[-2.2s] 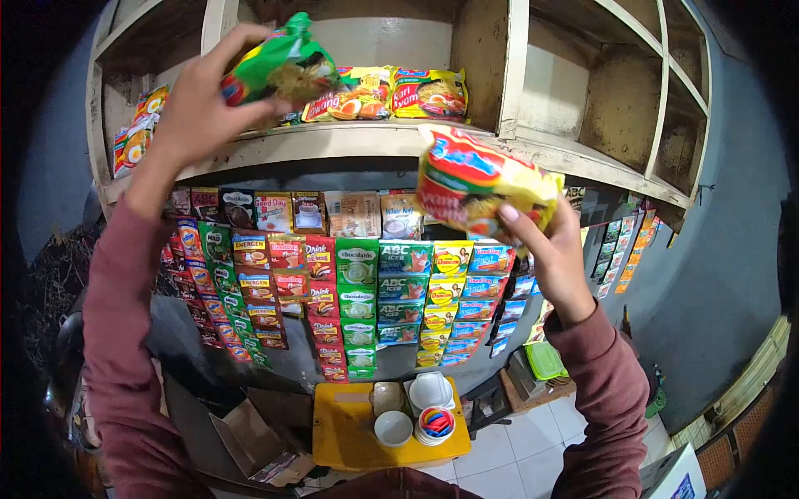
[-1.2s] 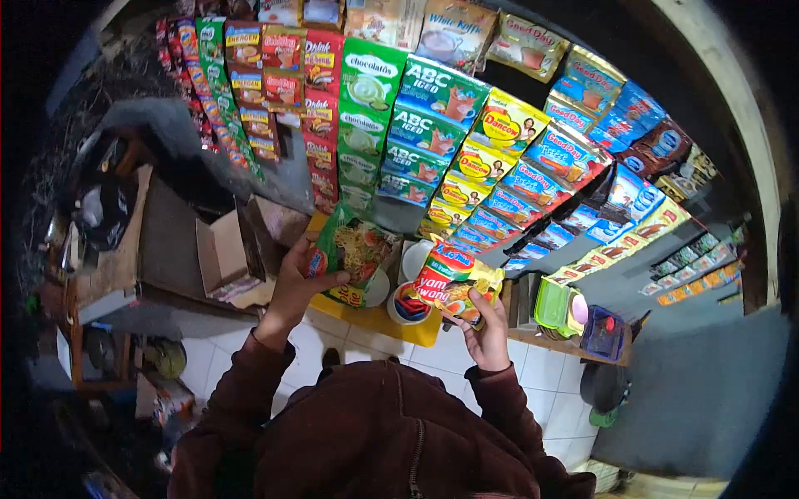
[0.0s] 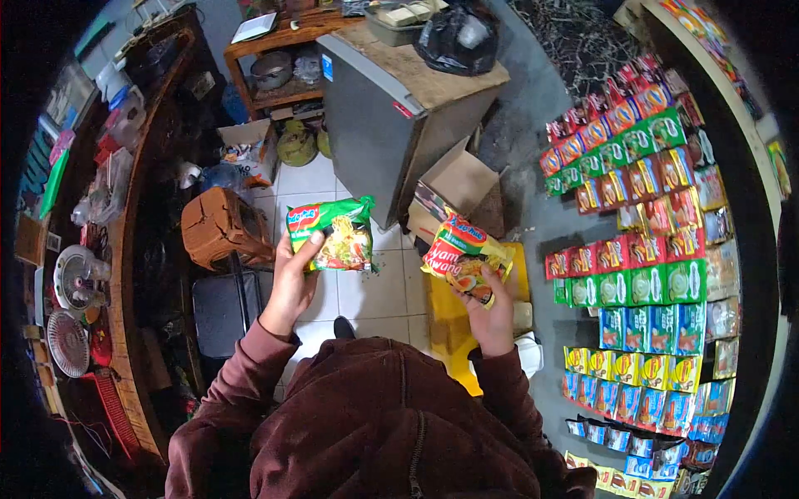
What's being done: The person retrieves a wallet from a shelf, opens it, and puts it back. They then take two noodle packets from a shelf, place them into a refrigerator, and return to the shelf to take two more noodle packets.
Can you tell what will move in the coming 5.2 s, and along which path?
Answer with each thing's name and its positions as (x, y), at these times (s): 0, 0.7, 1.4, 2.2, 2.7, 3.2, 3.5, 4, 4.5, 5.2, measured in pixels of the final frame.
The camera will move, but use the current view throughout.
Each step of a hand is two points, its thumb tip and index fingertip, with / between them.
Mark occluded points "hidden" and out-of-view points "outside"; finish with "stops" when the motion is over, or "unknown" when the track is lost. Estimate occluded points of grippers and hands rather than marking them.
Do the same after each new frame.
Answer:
green noodle packet: (332, 233) (327, 169) (263, 153) (220, 100) (273, 67) (291, 41) (295, 41) (311, 50) (315, 48) (309, 51)
yellow Ayam Bawang noodle packet: (466, 258) (432, 181) (356, 125) (304, 59) (333, 45) (342, 40) (338, 37) (351, 62) (350, 61) (319, 42)
left hand: (318, 233)/(316, 216) (323, 166)/(314, 162) (257, 150)/(250, 153) (214, 97)/(214, 100) (272, 66)/(270, 65) (289, 39)/(292, 39) (294, 36)/(301, 37) (312, 42)/(323, 43) (316, 39)/(322, 42) (311, 45)/(326, 45)
right hand: (489, 272)/(485, 257) (449, 183)/(445, 176) (364, 121)/(358, 117) (309, 55)/(311, 54) (338, 41)/(341, 41) (344, 36)/(348, 41) (340, 34)/(344, 39) (353, 60)/(360, 65) (350, 59)/(359, 63) (315, 39)/(328, 45)

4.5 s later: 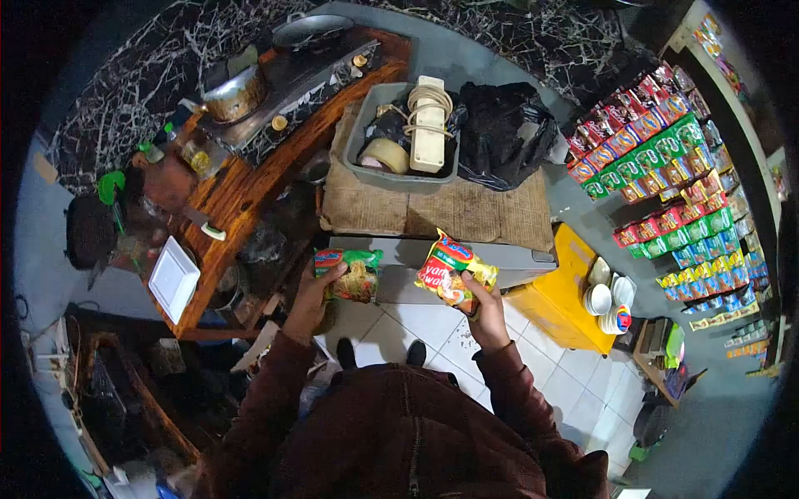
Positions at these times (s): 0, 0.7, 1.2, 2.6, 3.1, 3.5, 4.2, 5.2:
green noodle packet: (348, 274) (333, 279) (341, 298) (312, 317) (336, 305) (384, 310) (420, 297) hidden
yellow Ayam Bawang noodle packet: (454, 272) (400, 289) (408, 309) (401, 310) (413, 329) (457, 360) (457, 345) (443, 307)
gray refrigerator door: (418, 264) (418, 264) (418, 264) (444, 282) (488, 334) (528, 350) stops
left hand: (340, 265)/(334, 253) (332, 272)/(333, 247) (338, 292)/(334, 253) (312, 314)/(333, 280) (329, 295)/(342, 284) (375, 301)/(385, 289) (417, 294)/(414, 278) (396, 195)/(394, 190)
right hand: (466, 276)/(461, 263) (410, 297)/(415, 280) (415, 319)/(421, 302) (411, 318)/(416, 303) (421, 337)/(426, 325) (460, 366)/(466, 357) (457, 350)/(464, 346) (445, 309)/(448, 307)

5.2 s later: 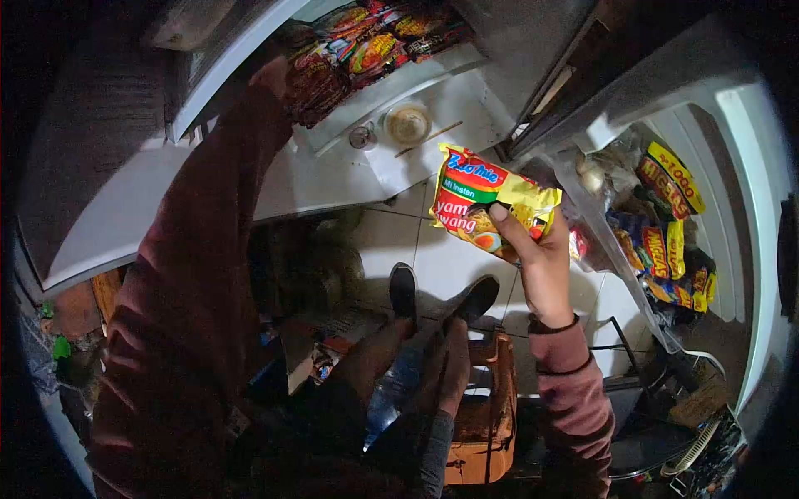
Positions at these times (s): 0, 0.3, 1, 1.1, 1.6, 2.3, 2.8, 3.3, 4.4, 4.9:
yellow Ayam Bawang noodle packet: (492, 202) (478, 164) (435, 107) (399, 58) hidden hidden hidden hidden hidden hidden
gray refrigerator door: (699, 237) (699, 237) (699, 237) (699, 237) (699, 237) (699, 237) (699, 237) (700, 194) (613, 201) (516, 191)
left hand: (287, 52)/(284, 51) (287, 72)/(283, 75) (417, 139)/(416, 67) (386, 94)/(373, 38) (303, 60)/(281, 42) (543, 464)/(634, 427) unknown
right hand: (499, 209)/(508, 193) (484, 167)/(490, 152) (483, 116)/(494, 99) (487, 129)/(497, 103) (486, 138)/(478, 125) unknown

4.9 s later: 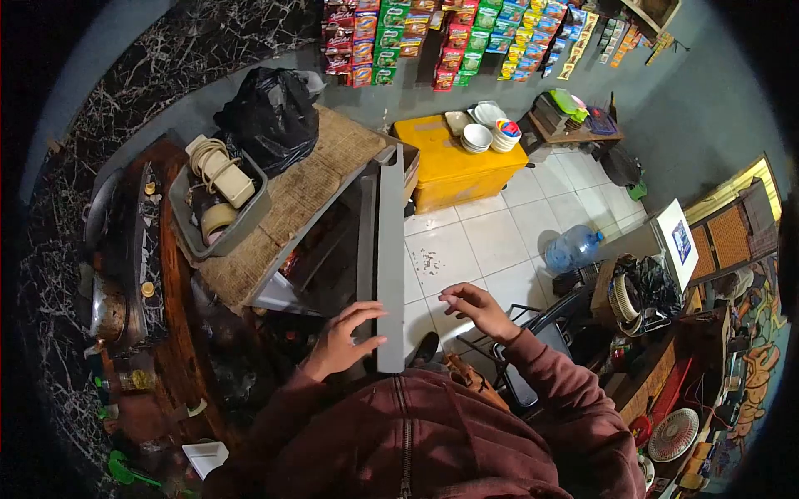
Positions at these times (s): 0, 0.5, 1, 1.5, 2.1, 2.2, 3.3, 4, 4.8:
gray refrigerator door: (385, 262) (346, 250) (325, 261) stops
left hand: (384, 339)/(385, 315) (395, 285)/(392, 264) (462, 216)/(461, 197) (451, 182)/(452, 169) (473, 159)/(474, 146) (488, 146)/(488, 132) (570, 43)/(572, 28) outside outside
right hand: (448, 299)/(442, 295) (462, 256)/(453, 253) (513, 207)/(504, 203) (490, 167)/(482, 165) (510, 155)/(502, 152) (533, 150)/(523, 147) (630, 85)/(624, 75) outside outside

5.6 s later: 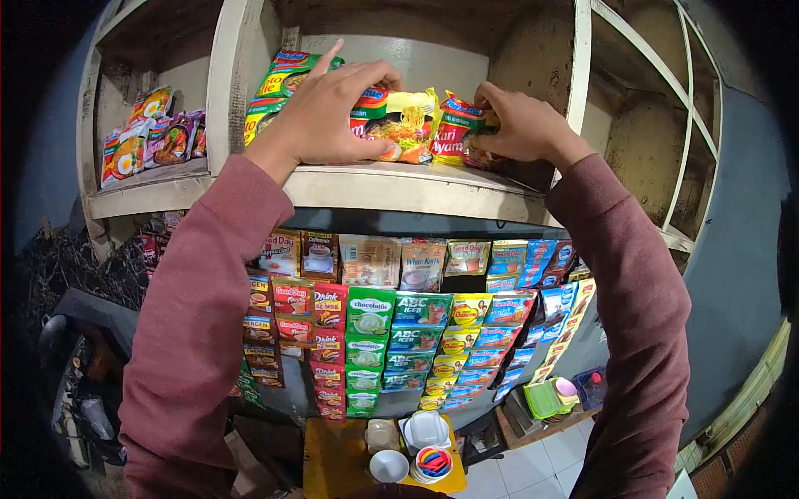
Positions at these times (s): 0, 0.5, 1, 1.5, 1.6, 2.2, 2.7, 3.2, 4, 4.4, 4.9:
yellow Ayam Bawang noodle packet: (392, 125) (392, 125) (398, 80) (397, 62) (406, 65) (419, 413) (411, 460) outside (310, 498) outside outside
yellow and red Kari Ayam noodle packet: (464, 131) (468, 139) (497, 102) (533, 96) (560, 112) (513, 442) (475, 444) (414, 468) (390, 464) (399, 459) outside
left hand: (385, 139)/(396, 86) (381, 142)/(384, 97) (394, 103)/(397, 49) (407, 90)/(368, 18) (418, 101)/(366, 6) (430, 421)/(423, 395) (414, 456)/(404, 449) (327, 498)/(322, 492) (300, 498)/(297, 488) outside/(325, 498) outside
right hand: (476, 141)/(482, 101) (478, 164)/(473, 123) (503, 126)/(509, 85) (540, 128)/(557, 88) (565, 150)/(580, 102) (514, 440)/(515, 429) (474, 443)/(467, 438) (414, 466)/(409, 460) (397, 466)/(388, 452) (404, 458)/(393, 447) outside

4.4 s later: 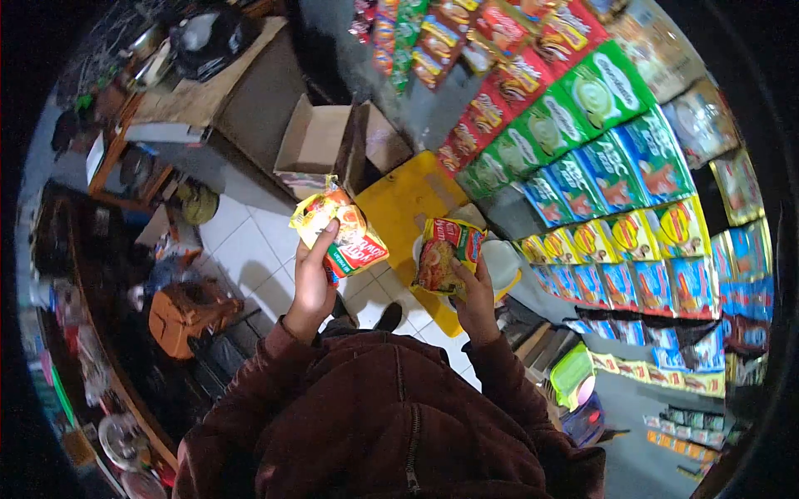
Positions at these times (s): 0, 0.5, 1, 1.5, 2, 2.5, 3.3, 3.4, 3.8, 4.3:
yellow Ayam Bawang noodle packet: (338, 232) (242, 269) (160, 292) (160, 261) (149, 234) (114, 253) (98, 218) (96, 205) (101, 174) (98, 157)
yellow and red Kari Ayam noodle packet: (449, 256) (340, 246) (221, 256) (228, 222) (188, 191) (139, 196) (128, 164) (127, 153) (134, 134) (127, 128)
left hand: (330, 225)/(335, 210) (232, 266)/(238, 250) (154, 290)/(162, 278) (155, 258)/(162, 250) (144, 230)/(149, 225) (109, 251)/(114, 245) (94, 216)/(99, 213) (93, 203)/(97, 200) (97, 172)/(102, 169) (96, 153)/(103, 150)
right hand: (454, 262)/(460, 240) (344, 256)/(348, 227) (222, 259)/(228, 239) (240, 238)/(230, 215) (196, 189)/(194, 174) (142, 191)/(145, 182) (130, 152)/(133, 149) (130, 142)/(134, 139) (137, 123)/(140, 122) (128, 122)/(133, 120)

